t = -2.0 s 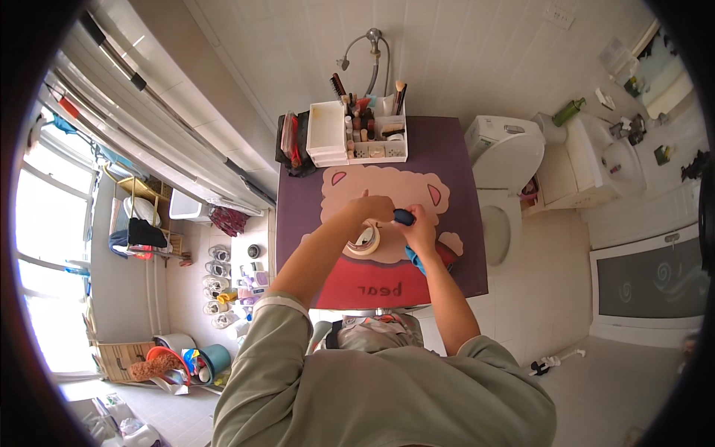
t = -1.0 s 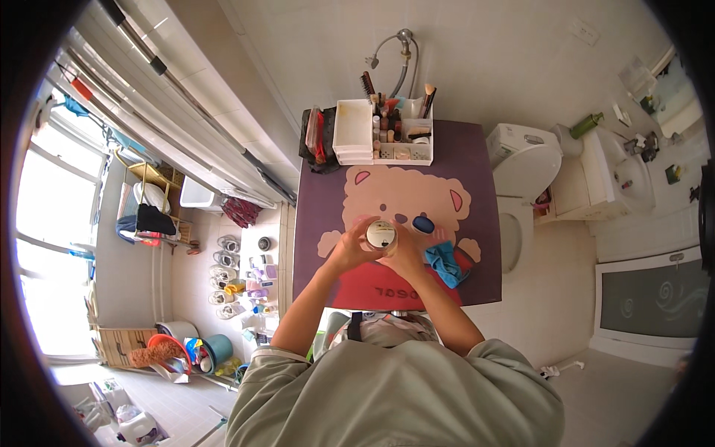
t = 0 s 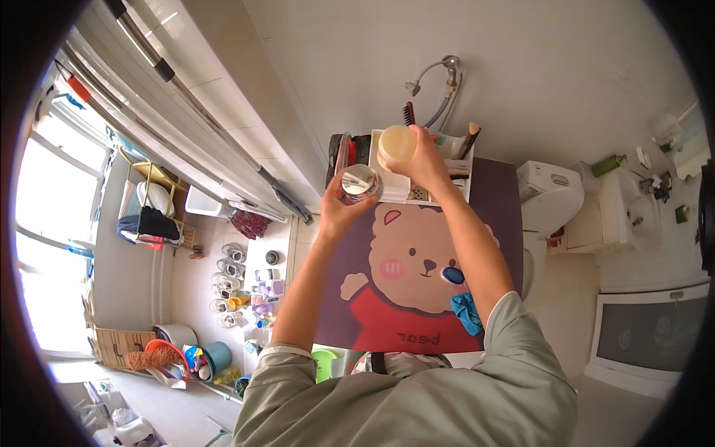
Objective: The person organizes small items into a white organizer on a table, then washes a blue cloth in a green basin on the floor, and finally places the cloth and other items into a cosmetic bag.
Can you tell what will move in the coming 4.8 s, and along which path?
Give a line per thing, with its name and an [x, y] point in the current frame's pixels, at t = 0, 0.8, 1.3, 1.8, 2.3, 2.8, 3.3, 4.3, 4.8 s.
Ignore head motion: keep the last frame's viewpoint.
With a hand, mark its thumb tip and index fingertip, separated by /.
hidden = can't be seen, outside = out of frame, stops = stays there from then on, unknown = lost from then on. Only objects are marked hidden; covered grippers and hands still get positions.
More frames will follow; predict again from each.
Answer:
pale yellow round jar: [397, 146] [383, 135] [389, 139] stops
glass jar with silver lid: [359, 182] [377, 173] [385, 168] stops
Vaseline jar with blue lid: [451, 275] [451, 275] [451, 275] [451, 275] [451, 275] [451, 275] [439, 268] [418, 207] [389, 123]
left hand: [374, 199]/[358, 169] [385, 192]/[367, 164] [394, 184]/[373, 157] [393, 183]/[372, 156] [390, 185]/[355, 153] [425, 282]/[429, 258] [433, 278]/[425, 263] [401, 220]/[400, 195] [377, 135]/[379, 117]
right hand: [388, 161]/[412, 125] [377, 156]/[397, 120] [402, 150]/[402, 147] [395, 169]/[397, 154] [419, 169]/[418, 151] [464, 276]/[465, 256] [445, 273]/[448, 258] [424, 215]/[424, 196] [391, 135]/[398, 116]

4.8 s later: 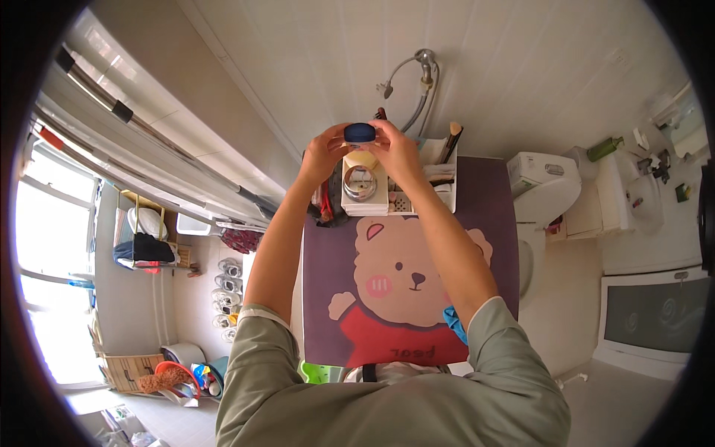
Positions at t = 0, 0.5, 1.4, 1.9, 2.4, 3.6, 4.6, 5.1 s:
left hand: [349, 147]/[350, 126] [349, 148]/[346, 122] [337, 148]/[329, 123] [365, 201]/[341, 168] [374, 200]/[340, 155] [367, 197]/[340, 153] [363, 341]/[355, 330] [299, 385]/[288, 379]
right hand: [363, 146]/[369, 124] [360, 148]/[366, 125] [352, 142]/[362, 115] [359, 142]/[361, 120] [363, 143]/[365, 118] [368, 145]/[371, 115] [385, 341]/[372, 329] [303, 384]/[286, 376]

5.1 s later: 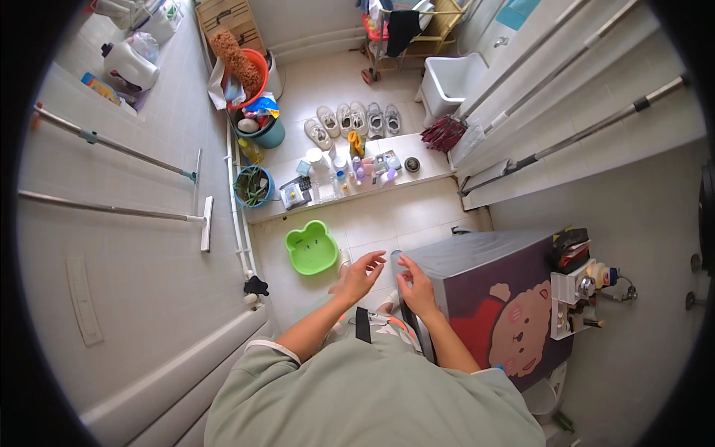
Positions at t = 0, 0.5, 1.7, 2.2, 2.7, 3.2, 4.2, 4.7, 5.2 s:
translucent green ribbed container: [357, 150] [357, 150] [357, 150] [357, 150] [356, 142] [386, 138] [494, 335] stops
yellow fuzzy fabric band: [355, 142] [355, 142] [355, 142] [354, 144] [353, 132] [388, 113] [544, 377] [555, 372] [570, 390]
left hand: [382, 267]/[384, 251] [349, 215]/[350, 205] [346, 165]/[341, 161] [349, 161]/[345, 158] [345, 152]/[346, 149] [369, 135]/[373, 132] [505, 313]/[509, 312] [469, 338]/[501, 302] [471, 334]/[503, 317]
right hand: [398, 277]/[402, 255] [384, 221]/[393, 204] [393, 176]/[399, 171] [381, 161]/[384, 156] [373, 144]/[376, 136] [389, 138]/[394, 116] [510, 353]/[522, 351] [528, 361]/[521, 356] [517, 367]/[524, 366]

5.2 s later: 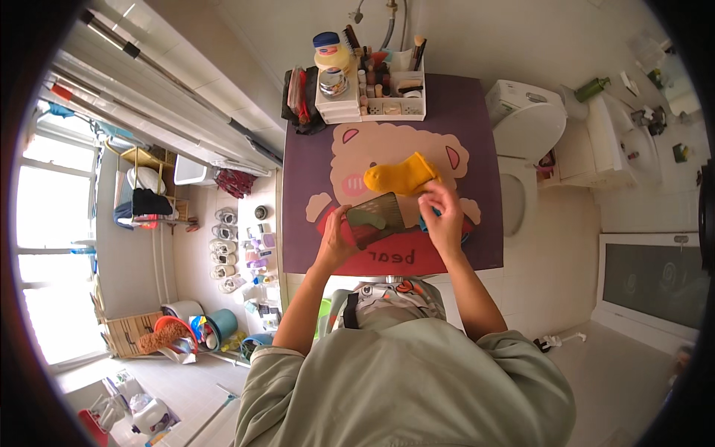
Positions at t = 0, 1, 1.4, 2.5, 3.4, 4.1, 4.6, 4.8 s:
translucent green ribbed container: [373, 220] [384, 220] [365, 222] [362, 200] [360, 184] [352, 196] [334, 238] [332, 239]
small pale green curved tool: [368, 219] [395, 183] [407, 167] [408, 175] stops
blue cloth: [428, 222] [428, 222] [428, 222] [436, 218] [391, 233] [352, 288] [375, 332] [374, 313]
left hand: [365, 244]/[350, 207] [371, 250]/[361, 208] [359, 249]/[339, 211] [373, 238]/[340, 197] [327, 218]/[348, 190] [318, 219]/[355, 198] [310, 266]/[338, 219] [305, 272]/[326, 214]
right hand: [420, 200]/[428, 186] [386, 228]/[387, 221] [409, 176]/[417, 171] [430, 231]/[433, 213] [375, 237]/[370, 210] [369, 266]/[351, 258] [386, 264]/[379, 226] [382, 242]/[377, 201]

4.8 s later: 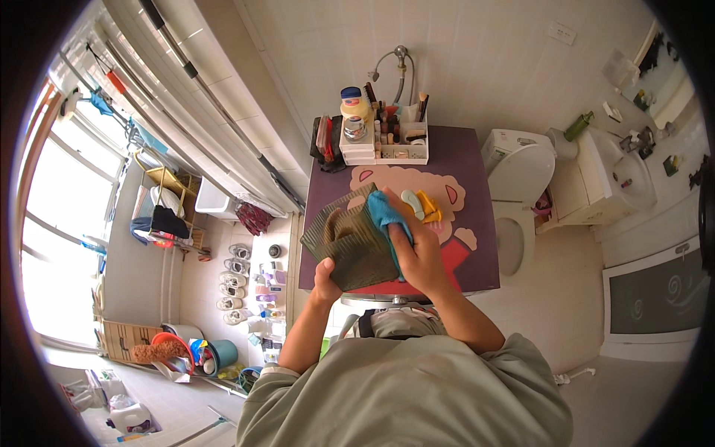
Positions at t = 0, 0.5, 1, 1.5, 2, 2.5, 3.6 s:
translucent green ribbed container: [351, 239] [366, 238] [354, 238] [350, 251] [343, 213] [336, 201] [386, 226]
blue cloth: [388, 221] [413, 224] [382, 229] [396, 186] [392, 212] [381, 256] [392, 234]
left hand: [328, 259]/[346, 223] [328, 240]/[334, 206] [338, 264]/[334, 206] [296, 247]/[350, 217] [300, 219]/[347, 195] [365, 239]/[291, 199] [386, 254]/[362, 198]
right hand: [391, 227]/[388, 198] [412, 210]/[394, 207] [382, 232]/[373, 197] [391, 184]/[380, 161] [389, 211]/[380, 193] [392, 236]/[376, 237] [382, 222]/[383, 212]

